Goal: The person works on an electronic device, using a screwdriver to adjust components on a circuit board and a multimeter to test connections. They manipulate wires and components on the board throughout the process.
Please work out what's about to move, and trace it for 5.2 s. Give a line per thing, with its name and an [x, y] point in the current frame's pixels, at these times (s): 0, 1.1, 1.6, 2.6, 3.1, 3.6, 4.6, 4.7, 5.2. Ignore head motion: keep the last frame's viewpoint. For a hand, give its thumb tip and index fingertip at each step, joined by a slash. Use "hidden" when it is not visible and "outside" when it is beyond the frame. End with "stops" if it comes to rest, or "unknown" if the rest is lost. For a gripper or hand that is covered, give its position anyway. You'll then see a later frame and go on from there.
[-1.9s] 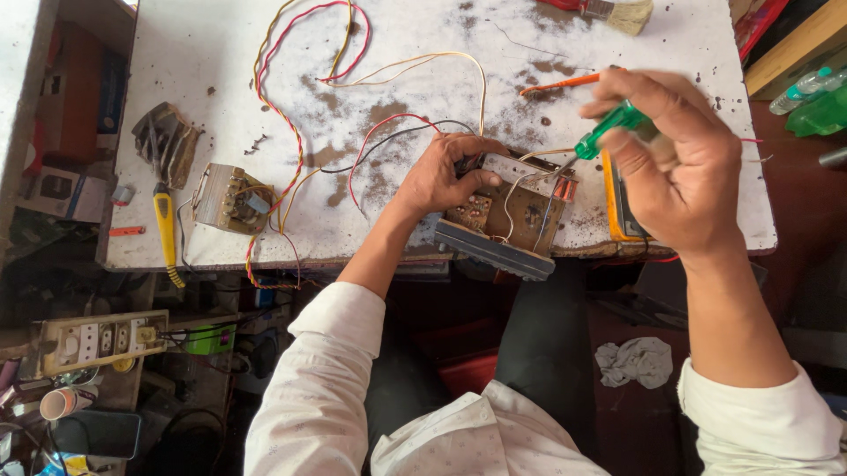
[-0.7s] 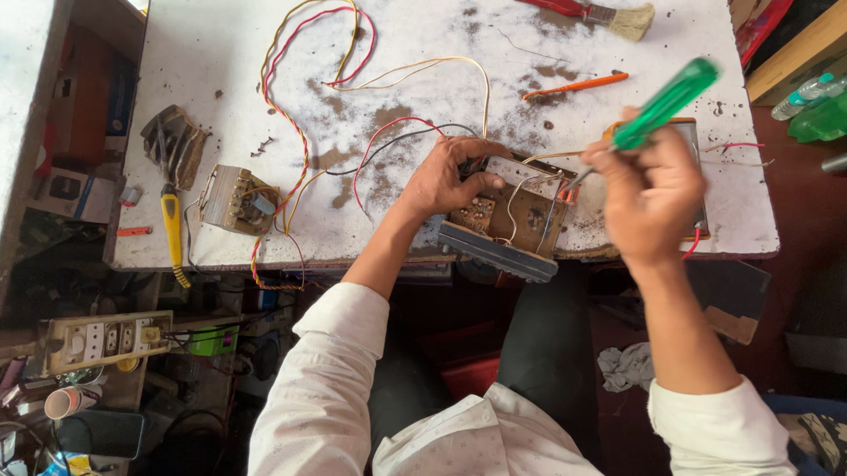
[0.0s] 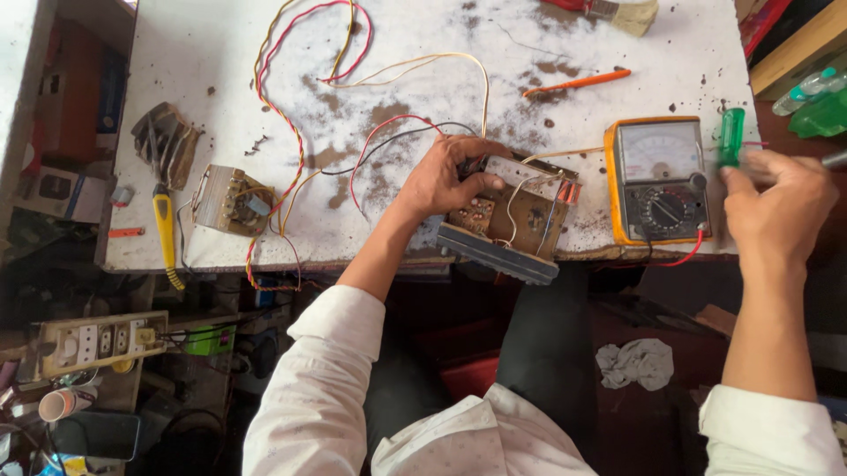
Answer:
right hand: [734, 173]/[745, 161] [569, 167]/[573, 167] [536, 173]/[544, 173] [539, 156]/[540, 160] [510, 160]/[513, 159] [496, 165]/[505, 162] [493, 165]/[497, 161] stops

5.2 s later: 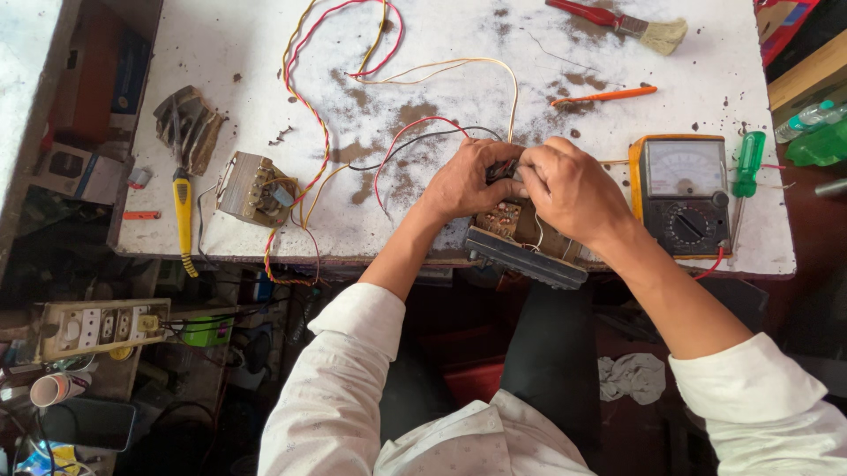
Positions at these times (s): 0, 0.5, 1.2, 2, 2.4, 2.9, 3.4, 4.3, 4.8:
small flat metal plate: [540, 180] [540, 180] [540, 180] [540, 180] [531, 161] [667, 78] [676, 90] stops
green circuit board: hidden hidden hidden hidden hidden [541, 183] [554, 182] [556, 175] [557, 161]
open brown device casing with black front panel: [535, 233] [527, 233] [540, 212] [527, 229] [534, 236] [533, 230] [537, 231] stops
small grey electronic component: [519, 168] hidden hidden [350, 192] stops
left hand: [529, 194]/[525, 159] [524, 195]/[526, 158] [536, 189]/[539, 150] [527, 186]/[526, 155] [512, 167]/[515, 135] [506, 190]/[529, 151] [520, 183]/[538, 157] [500, 181]/[507, 177] [516, 167]/[509, 141]
right hand: [523, 171]/[528, 168] [555, 106]/[549, 115] [354, 209]/[358, 209] [564, 213]/[578, 167] [530, 180]/[541, 146] [661, 97]/[680, 78] [573, 208]/[570, 172] [585, 196]/[598, 154] unknown

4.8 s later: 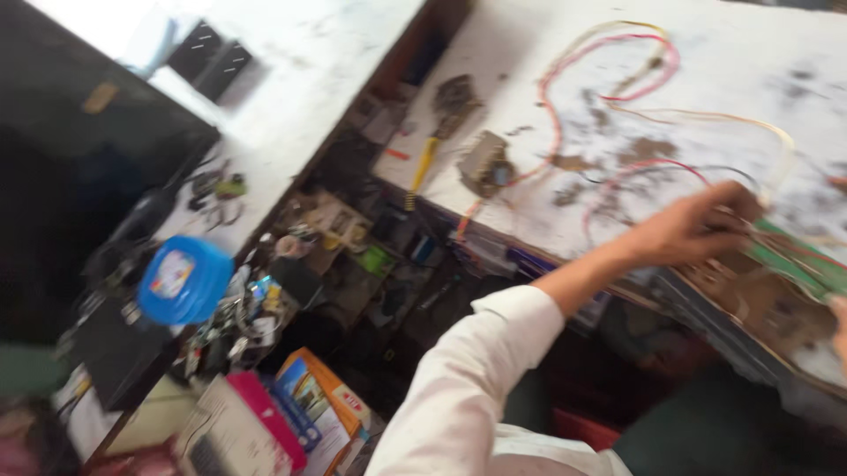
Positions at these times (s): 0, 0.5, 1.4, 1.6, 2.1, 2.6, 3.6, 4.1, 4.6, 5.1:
green circuit board: [801, 260] [807, 269] [784, 280] [788, 279] [788, 280] [787, 276] [785, 274] [792, 271] [789, 275] [782, 263]
left hand: [742, 246]/[747, 218] [750, 259]/[769, 230] [722, 271]/[751, 239] [724, 270]/[753, 240] [726, 271]/[755, 241] [725, 270]/[753, 238] [723, 263]/[754, 233] [727, 266]/[756, 236] [731, 269]/[759, 237] [715, 248]/[758, 230]

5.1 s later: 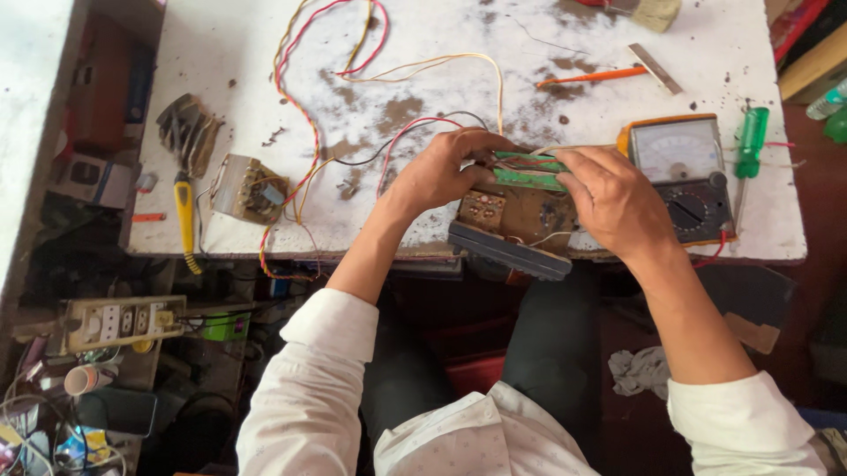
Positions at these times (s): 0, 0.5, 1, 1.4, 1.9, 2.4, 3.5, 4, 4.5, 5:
green circuit board: [536, 171] [538, 175] [536, 178] [536, 180] [535, 177] [532, 178] [526, 189] [518, 190] [513, 199] [523, 178]
loose red wire: [406, 126] [406, 126] [406, 126] [394, 127] [409, 131] [389, 137] [405, 96] [402, 131] [404, 103] [403, 122]
left hand: [488, 179]/[508, 148] [480, 175]/[499, 144] [483, 170]/[503, 152] [495, 148]/[507, 148] [483, 178]/[458, 173] [468, 181]/[478, 157] [496, 149]/[479, 142] [493, 195]/[488, 174] [497, 176]/[500, 167] [501, 185]/[489, 161]
right hand: [562, 180]/[557, 152] [561, 187]/[558, 160] [565, 188]/[550, 157] [574, 191]/[547, 164] [570, 186]/[547, 161] [534, 197]/[529, 152] [526, 215]/[522, 170] [518, 190]/[526, 169] [513, 202]/[519, 186] [526, 166]/[532, 162]

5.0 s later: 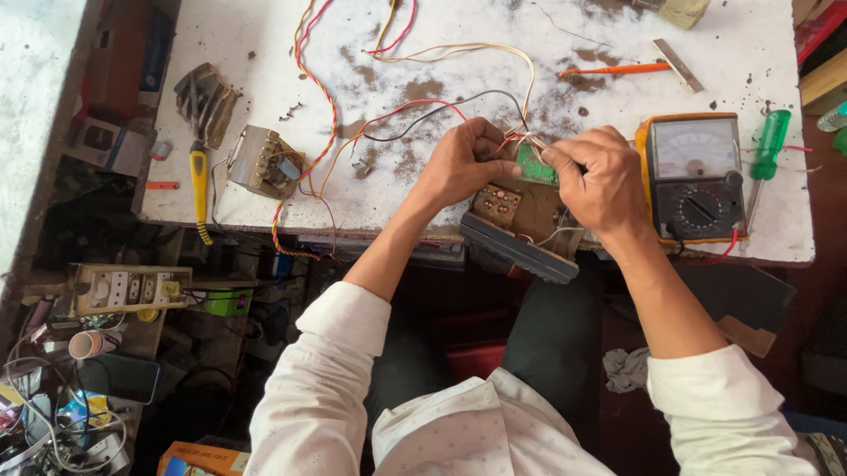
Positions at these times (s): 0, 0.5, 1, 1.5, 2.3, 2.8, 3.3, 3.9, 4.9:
small flat metal plate: [678, 65] [678, 65] [678, 65] [690, 51] [671, 64] stops
green circuit board: [543, 165] [548, 162] [553, 167] [564, 169] [556, 167] stops
orange toothbrush: [615, 70] [615, 70] [615, 70] [615, 70] [575, 186] [589, 186] [565, 209] [548, 189] [612, 195]
open brown device casing with black front panel: [528, 222] [528, 222] [528, 222] [542, 210] [526, 209] [533, 215] stops
right hand: [548, 152]/[554, 149] [556, 147]/[553, 130] [557, 149]/[556, 141] [679, 48]/[682, 41] [577, 191]/[582, 181] [582, 188]/[590, 185] [571, 205]/[576, 205] [549, 193]/[556, 195] [610, 196]/[620, 200]

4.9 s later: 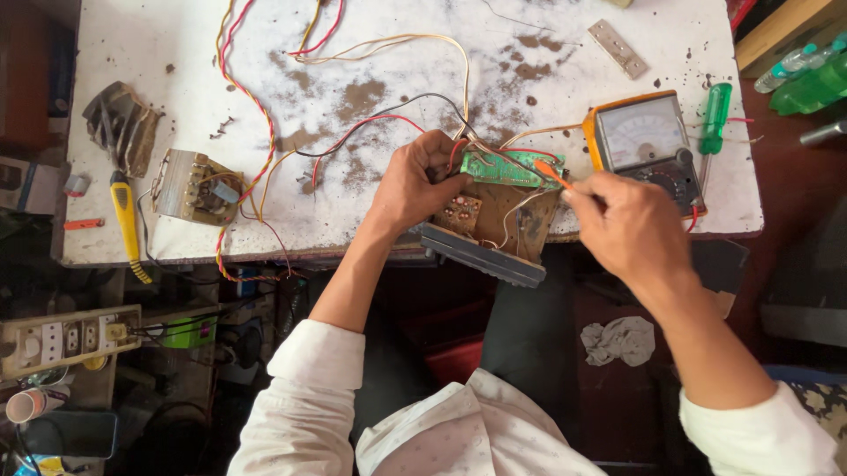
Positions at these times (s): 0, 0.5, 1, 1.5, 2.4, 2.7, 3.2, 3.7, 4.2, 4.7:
green circuit board: [512, 168] [512, 168] [511, 164] [496, 155] stops
orange toothbrush: [569, 186] [616, 169] [524, 75] stops
open brown device casing with black front panel: [494, 223] [493, 224] [490, 225] [463, 209] stops
left hand: [468, 181]/[463, 161] [468, 177]/[464, 153] [455, 177]/[454, 136] [587, 285]/[592, 215] [289, 322]/[264, 313] [345, 300]/[289, 297] [358, 286]/[307, 278] [393, 268]/[402, 271] [400, 293]/[391, 265] [272, 281]/[263, 277]
right hand: [566, 193]/[577, 194] [617, 176]/[624, 176] [607, 95]/[610, 76] [514, 174]/[486, 143] [393, 330]/[388, 339] [372, 297]/[362, 295] [414, 312]/[412, 306] [423, 293]/[415, 298] [379, 273]/[359, 272] [311, 230]/[318, 226]

